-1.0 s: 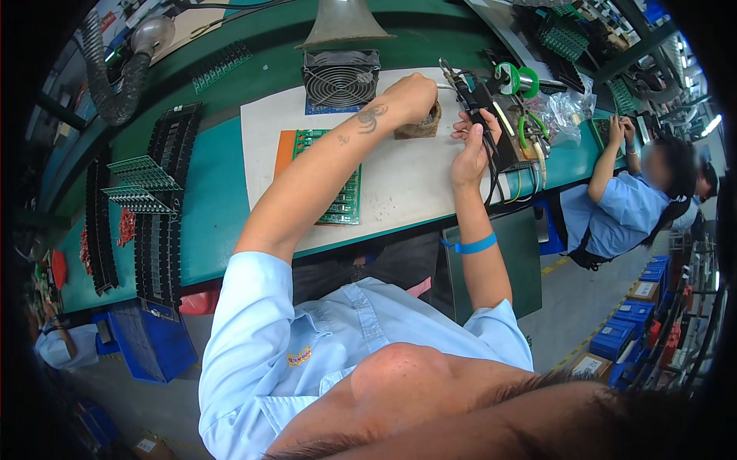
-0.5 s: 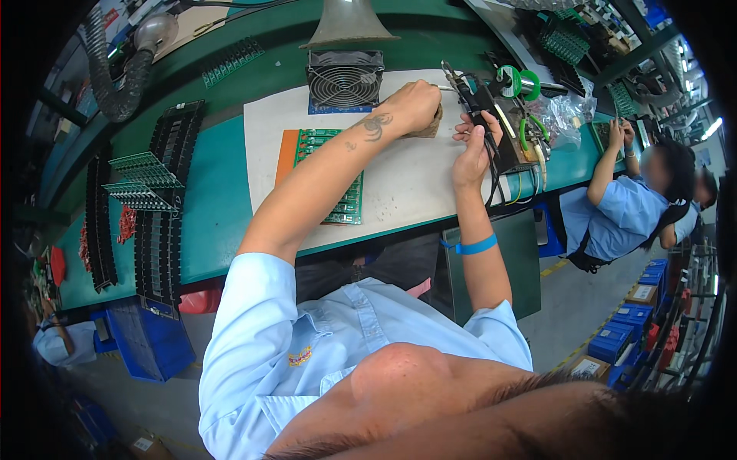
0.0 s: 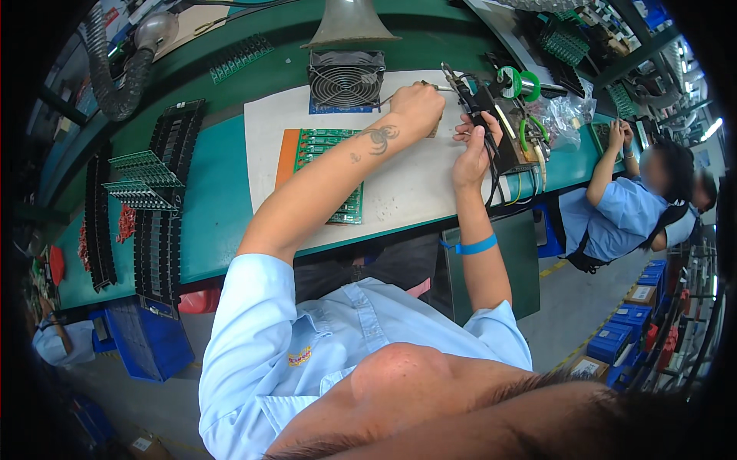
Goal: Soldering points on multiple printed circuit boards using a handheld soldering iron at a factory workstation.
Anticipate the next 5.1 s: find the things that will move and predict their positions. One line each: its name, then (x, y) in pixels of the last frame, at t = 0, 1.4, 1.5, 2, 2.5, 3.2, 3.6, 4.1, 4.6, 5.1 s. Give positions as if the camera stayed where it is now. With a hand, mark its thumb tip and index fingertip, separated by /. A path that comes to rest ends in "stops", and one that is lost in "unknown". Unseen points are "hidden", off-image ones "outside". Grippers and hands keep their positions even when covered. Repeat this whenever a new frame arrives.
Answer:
black soldering iron: (474, 113) (452, 126) (458, 131) (448, 143) (444, 103) (457, 106) (459, 105) (458, 120) stops
green circuit board panel: (330, 177) (330, 177) (330, 177) (330, 177) (330, 177) (330, 177) (330, 177) (330, 177) (329, 176) (294, 169)
green circuit board panel: (241, 58) (241, 58) (241, 58) (241, 58) (241, 58) (294, 39) (287, 43) (269, 83) (258, 103) (258, 103)
left hand: (426, 111)/(423, 110) (285, 132)/(283, 116) (287, 133)/(285, 117) (288, 135)/(286, 118) (266, 95)/(262, 98) (297, 59)/(272, 42) (283, 62)/(257, 56) (274, 103)/(239, 102) (314, 149)/(296, 125) (253, 127)/(252, 128)
right hand: (480, 128)/(479, 112) (462, 132)/(462, 128) (469, 138)/(470, 133) (452, 157)/(456, 147) (415, 126)/(439, 93) (440, 119)/(456, 100) (445, 112)/(458, 101) (461, 128)/(466, 121) (443, 143)/(432, 132) (393, 164)/(403, 138)

